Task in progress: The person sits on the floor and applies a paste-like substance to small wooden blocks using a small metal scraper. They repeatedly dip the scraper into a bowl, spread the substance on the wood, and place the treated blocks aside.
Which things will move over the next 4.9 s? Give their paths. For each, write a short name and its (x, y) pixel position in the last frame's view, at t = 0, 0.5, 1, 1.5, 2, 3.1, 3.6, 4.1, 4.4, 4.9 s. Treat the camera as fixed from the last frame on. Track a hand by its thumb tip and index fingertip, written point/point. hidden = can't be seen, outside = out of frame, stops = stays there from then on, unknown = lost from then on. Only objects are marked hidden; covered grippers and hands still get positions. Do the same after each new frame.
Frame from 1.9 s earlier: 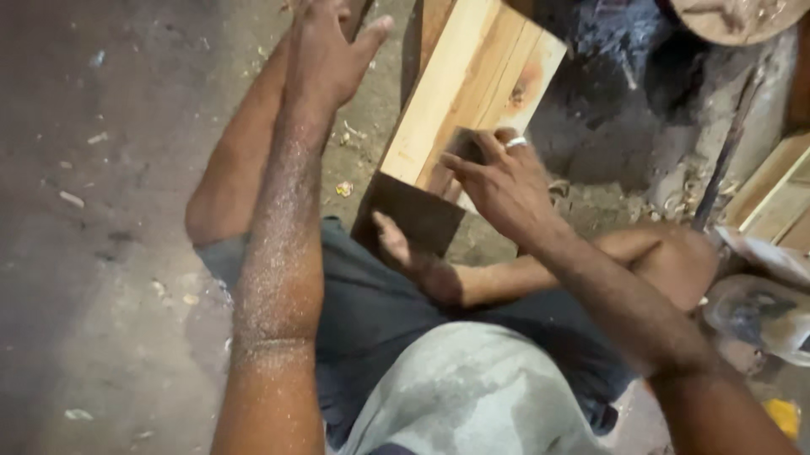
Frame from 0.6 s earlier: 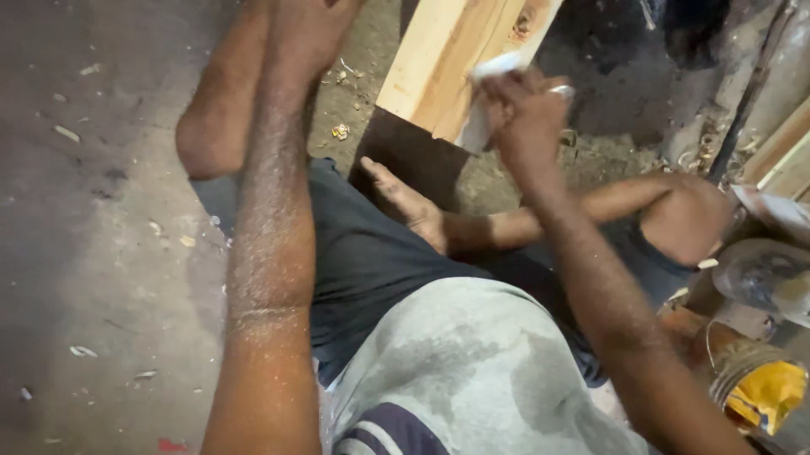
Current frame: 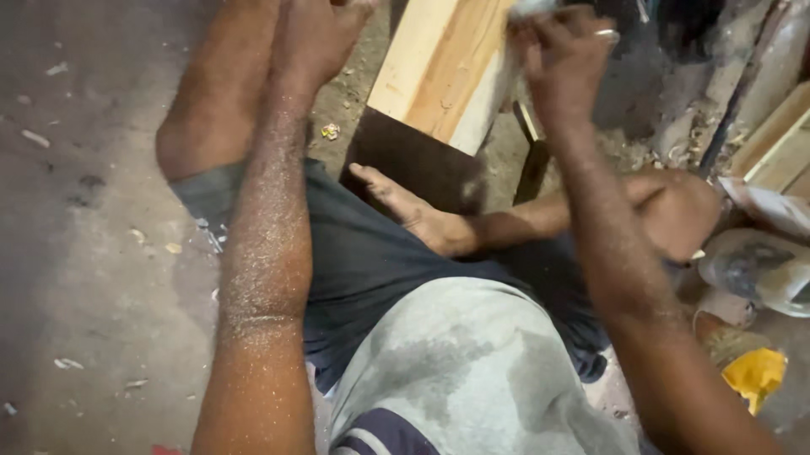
small metal scraper: (532, 10) outside outside outside outside (479, 152) outside outside outside outside
striped wooden box with a knot: (453, 53) (453, 53) (453, 53) (453, 53) (453, 53) (462, 35) (467, 50) (497, 76) (466, 40) (466, 40)
left hand: (369, 10)/outside (374, 22)/outside (366, 24)/outside (368, 21)/outside (378, 25)/outside (394, 33)/(379, 20) (472, 113)/(475, 104) (515, 138)/(518, 130) (301, 53)/(293, 34) outside/(316, 10)
right hand: (499, 59)/(495, 48) outside unknown

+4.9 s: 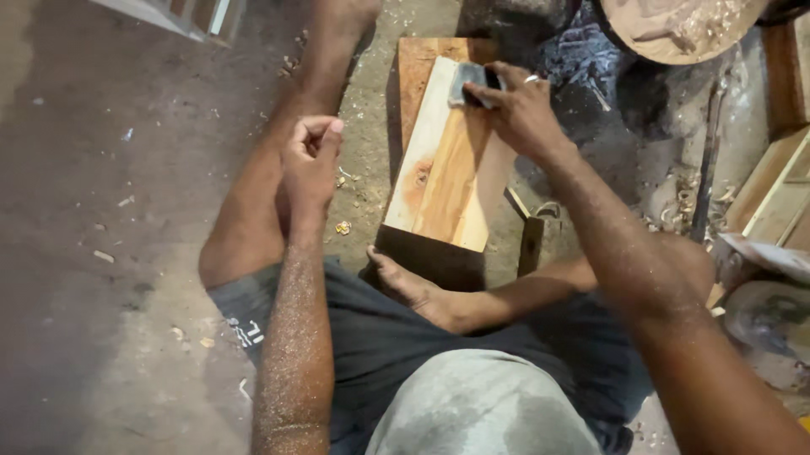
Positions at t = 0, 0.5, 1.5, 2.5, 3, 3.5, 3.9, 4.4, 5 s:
small metal scraper: (473, 85) (473, 106) (433, 214) (471, 98) (457, 137) (429, 183) (560, 82) (720, 71) (656, 134)
left hand: (337, 126)/(339, 135) (340, 110)/(341, 121) (360, 117)/(357, 115) (360, 109)/(357, 106) (365, 107)/(362, 104) (361, 113)/(359, 111) (361, 124)/(357, 119) (387, 147)/(382, 139) (394, 152)/(392, 148)
right hand: (489, 106)/(476, 82) (481, 131)/(469, 119) (449, 246)/(434, 226) (471, 143)/(458, 125) (472, 164)/(458, 148) (459, 178)/(443, 173) (583, 102)/(562, 92) (699, 101)/(724, 72) (660, 150)/(655, 131)

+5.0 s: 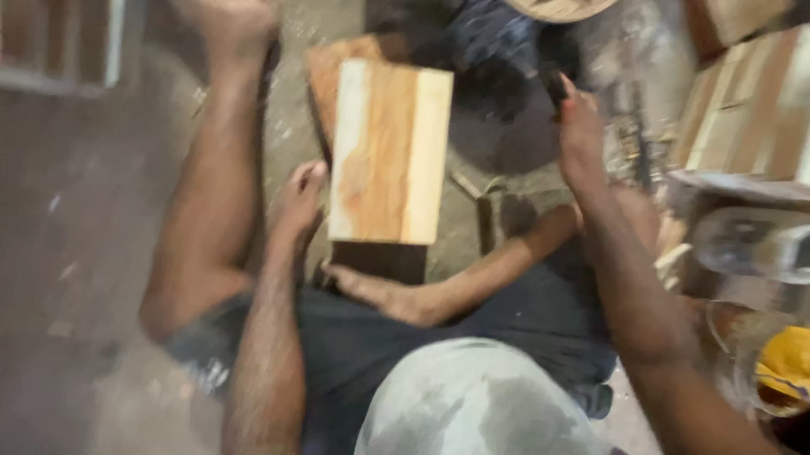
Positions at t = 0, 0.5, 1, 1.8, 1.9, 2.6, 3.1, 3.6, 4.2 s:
small metal scraper: (557, 86) (444, 132) (468, 110) (480, 108) (482, 107) (462, 135) (409, 127) (414, 145) (411, 149)
striped wooden box with a knot: (390, 152) (385, 133) (157, 271) outside outside hidden hidden outside outside
left hand: (320, 165)/(321, 162) (341, 175)/(328, 152) (119, 385)/(139, 323) outside outside outside (315, 100)/(275, 77) (300, 71)/(238, 29) (291, 14)/outside
right hand: (563, 100)/(556, 83) (474, 141)/(442, 145) (488, 120)/(473, 170) (473, 114)/(445, 144) (475, 117)/(445, 145) (493, 142)/(464, 138) (442, 127)/(419, 128) (445, 139)/(418, 149) (448, 143)/(424, 153)

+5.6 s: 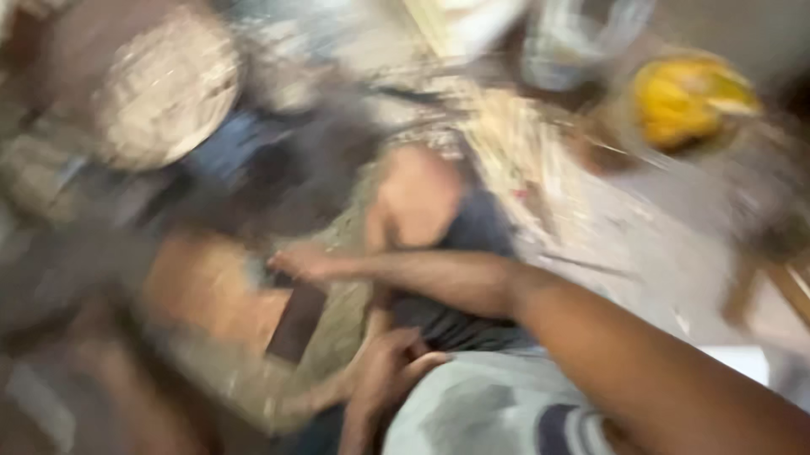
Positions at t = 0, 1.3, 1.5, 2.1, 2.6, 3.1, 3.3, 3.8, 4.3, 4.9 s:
small metal scraper: (263, 269) (241, 266) (251, 242) (267, 254) (272, 247) (182, 168) (66, 138) (80, 141) (54, 307) (197, 340)
pale wooden box: hidden hidden hidden outside (105, 411) (112, 337) (118, 340) (120, 336) (126, 335) (130, 326)
left hand: (410, 342)/(387, 350) (260, 403)/(268, 413) outside outside (21, 387)/outside (142, 312)/(42, 358) (173, 326)/(94, 359) (139, 336)/(100, 354) (122, 360)/(113, 346) (126, 344)/(107, 334)
right hand: (266, 269)/(267, 269) (235, 242)/(234, 247) (255, 225)/(259, 241) (267, 235)/(273, 253) (279, 234)/(282, 246) (174, 180)/(170, 167) (79, 132)/(88, 122) (88, 137)/(89, 132) (82, 305)/(37, 310) (222, 351)/(179, 357)

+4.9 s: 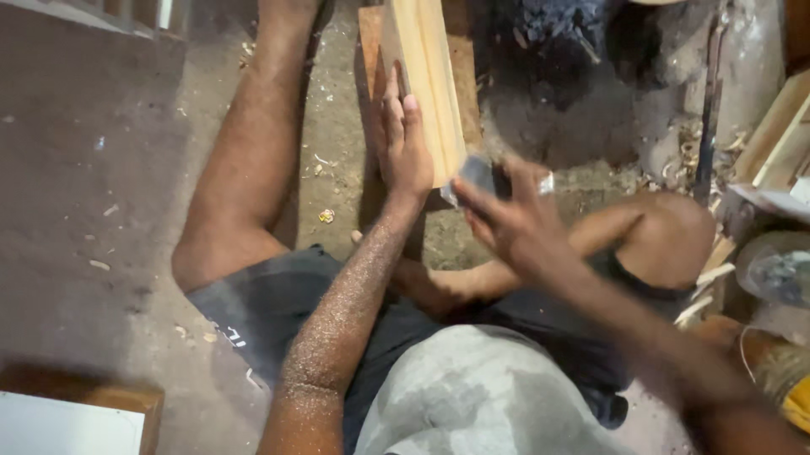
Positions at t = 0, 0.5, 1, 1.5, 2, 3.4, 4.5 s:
small metal scraper: (475, 181) (551, 142) (450, 59) (460, 154) outside outside (488, 183)
pale wooden box: (421, 86) (434, 91) (418, 91) (418, 77) (422, 50) (425, 81) (427, 83)
left hand: (409, 95)/(393, 60) (439, 107)/(441, 67) (392, 59)/(389, 68) (397, 42)/(388, 49) (437, 85)/(398, 19) (427, 115)/(391, 72) (422, 118)/(392, 74)
right hand: (469, 206)/(454, 174) (551, 167)/(545, 134) (459, 92)/(443, 47) (454, 184)/(434, 153) (646, 27)/outside (449, 29)/outside (485, 208)/(471, 172)

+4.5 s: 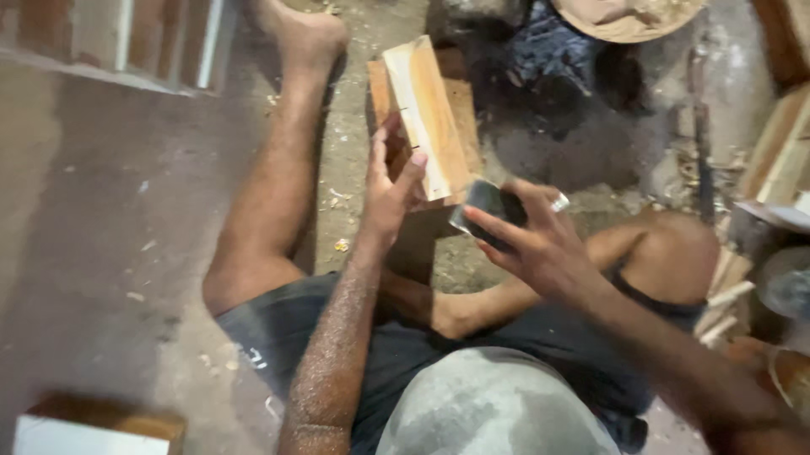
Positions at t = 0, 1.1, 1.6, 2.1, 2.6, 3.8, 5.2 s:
small metal scraper: (485, 209) (521, 172) (508, 139) outside (461, 141) outside (465, 203)
pale wooden box: (424, 120) (432, 115) (412, 123) (415, 107) (410, 111) (398, 112) (416, 111)
left hand: (420, 152)/(393, 113) (421, 143)/(408, 98) (398, 127)/(385, 112) (405, 147)/(389, 115) (407, 146)/(392, 114) (421, 123)/(374, 116) (395, 95)/(393, 92)
right hand: (484, 232)/(466, 199) (539, 168)/(512, 171) (524, 163)/(515, 124) (454, 30)/(437, 5) (476, 172)/(456, 144) (631, 11)/outside (462, 226)/(448, 196)

